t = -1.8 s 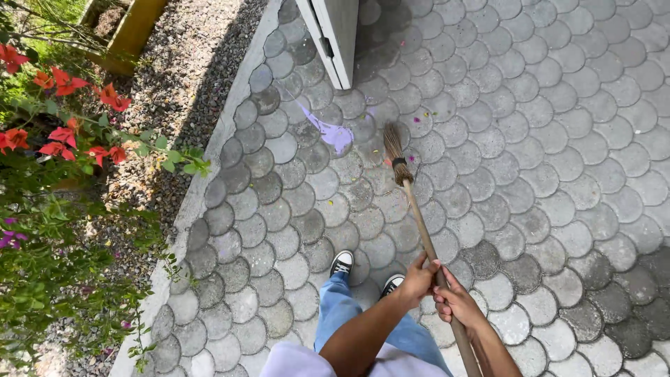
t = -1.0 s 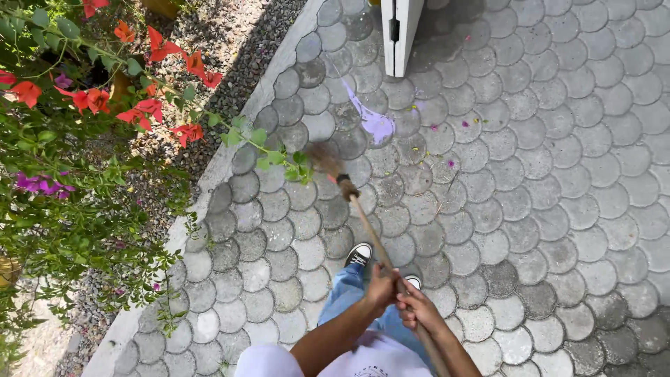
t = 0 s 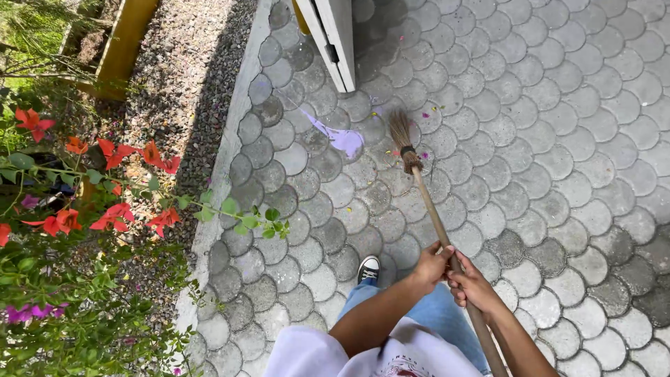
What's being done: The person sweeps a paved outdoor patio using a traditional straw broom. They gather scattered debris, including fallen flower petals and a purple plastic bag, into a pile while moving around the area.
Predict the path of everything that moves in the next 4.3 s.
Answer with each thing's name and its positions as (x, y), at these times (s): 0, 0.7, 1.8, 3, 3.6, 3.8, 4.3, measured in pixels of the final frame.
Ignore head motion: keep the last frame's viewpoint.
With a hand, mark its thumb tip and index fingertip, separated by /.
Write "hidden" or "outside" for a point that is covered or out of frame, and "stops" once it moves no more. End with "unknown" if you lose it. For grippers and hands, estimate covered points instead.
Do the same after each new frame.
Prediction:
straw broom with wooden handle: (435, 220) (368, 183) (478, 122) (239, 188) (238, 94) (214, 110) (249, 72)
left hand: (451, 247)/(438, 243) (384, 200)/(386, 200) (481, 151)/(475, 163) (216, 190)/(214, 187) (211, 93)/(217, 100) (187, 106)/(186, 109) (223, 75)/(236, 82)
right hand: (451, 275)/(457, 252) (395, 217)/(393, 204) (458, 180)/(475, 166) (205, 160)/(211, 176) (189, 59)/(201, 80) (171, 75)/(185, 94) (197, 42)/(211, 59)

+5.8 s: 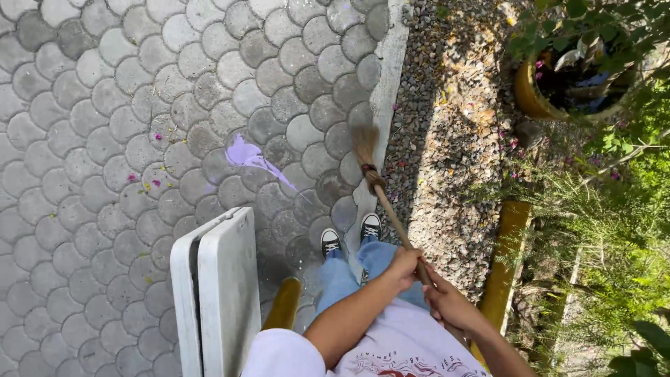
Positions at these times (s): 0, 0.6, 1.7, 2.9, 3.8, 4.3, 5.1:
straw broom with wooden handle: (398, 226) (346, 221) (259, 121) (199, 54) outside (179, 71) (126, 67)
left hand: (419, 252)/(421, 250) (372, 239)/(373, 239) (265, 131)/(274, 136) (230, 56)/(225, 54) outside (214, 70)/(212, 72) (169, 66)/(160, 78)
right hand: (426, 288)/(424, 268) (374, 279)/(373, 256) (293, 133)/(284, 124) (247, 72)/(247, 67) outside (225, 53)/(212, 53) (162, 56)/(157, 55)

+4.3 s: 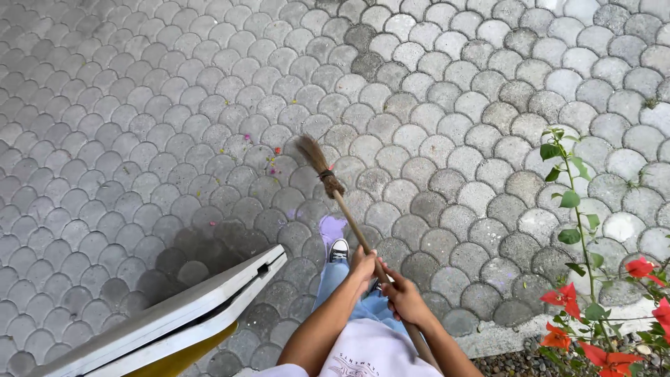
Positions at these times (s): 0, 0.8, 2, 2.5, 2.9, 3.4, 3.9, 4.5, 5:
straw broom with wooden handle: (358, 232) (341, 193) (446, 167) (392, 137) (420, 133) (367, 116) (309, 154) (354, 107) (283, 118)
left hand: (375, 252)/(374, 247) (359, 221)/(350, 206) (454, 190)/(448, 179) (410, 164)/(396, 158) (435, 158)/(430, 154) (380, 131)/(382, 133) (330, 172)/(329, 170) (367, 130)/(368, 130) (296, 132)/(302, 132)
right hand: (384, 288)/(382, 267) (355, 245)/(358, 228) (446, 211)/(453, 200) (420, 179)/(417, 170) (438, 170)/(438, 162) (395, 156)/(395, 147) (327, 182)/(327, 178) (355, 145)/(360, 135) (303, 151)/(306, 144)

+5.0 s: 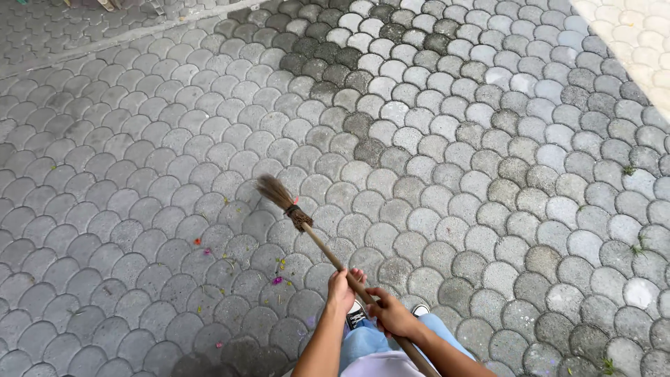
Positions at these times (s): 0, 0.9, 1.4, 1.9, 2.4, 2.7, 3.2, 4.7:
straw broom with wooden handle: (333, 259) (348, 212) (427, 184) (389, 171) (327, 188) (365, 162) (281, 187) (339, 134)
left hand: (345, 268)/(351, 267) (357, 224)/(360, 223) (441, 203)/(440, 201) (401, 184)/(400, 180) (349, 206)/(347, 203) (385, 181)/(376, 177) (301, 200)/(301, 196) (362, 149)/(356, 147)
right hand: (371, 308)/(368, 292) (400, 256)/(392, 239) (457, 230)/(457, 211) (427, 219)/(423, 202) (364, 223)/(358, 206) (392, 207)/(395, 191) (316, 212)/(312, 198) (376, 148)/(369, 144)

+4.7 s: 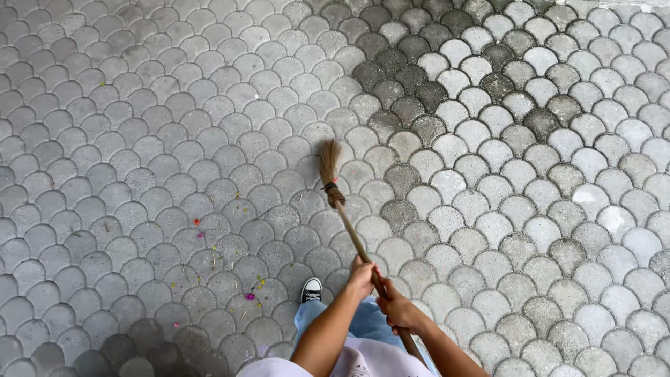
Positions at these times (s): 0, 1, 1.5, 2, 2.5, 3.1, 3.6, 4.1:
straw broom with wooden handle: (355, 239) (318, 210) (382, 181) (334, 169) (312, 164) (380, 132) (316, 131) (447, 86)
left hand: (374, 261)/(370, 252) (339, 235)/(336, 230) (394, 197)/(396, 198) (349, 192)/(348, 191) (329, 185)/(332, 183) (391, 158)/(394, 155) (331, 151)/(332, 151) (457, 113)/(458, 114)
right hand: (379, 297)/(376, 280) (342, 268)/(342, 254) (386, 256)/(395, 237) (342, 229)/(348, 210) (325, 217)/(329, 198) (384, 196)/(394, 177) (351, 161)/(347, 151) (458, 132)/(462, 120)

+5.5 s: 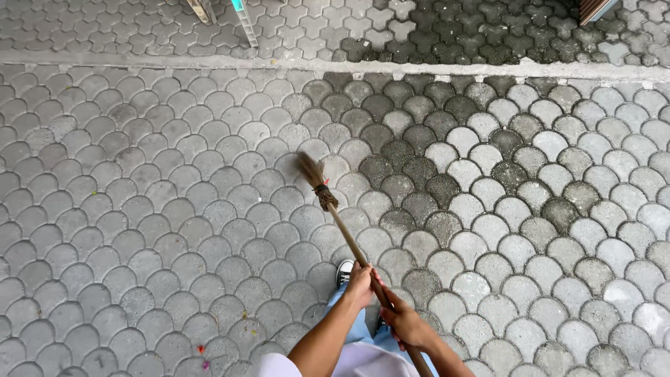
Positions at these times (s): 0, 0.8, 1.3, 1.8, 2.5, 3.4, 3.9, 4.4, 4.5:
straw broom with wooden handle: (353, 245) (314, 238) (349, 209) (365, 191) (374, 181) (406, 158) (427, 118) (335, 119) (367, 95)
left hand: (370, 263)/(370, 263) (333, 254)/(333, 251) (366, 226)/(370, 224) (383, 212)/(384, 207) (388, 204)/(386, 200) (423, 179)/(422, 176) (445, 140)/(440, 137) (358, 136)/(349, 132) (387, 112)/(380, 107)
right hand: (385, 312)/(382, 286) (346, 294)/(344, 270) (374, 261)/(370, 240) (389, 251)/(391, 232) (412, 224)/(405, 215) (447, 197)/(437, 183) (452, 157)/(449, 148) (373, 149)/(368, 139) (398, 132)/(395, 121)

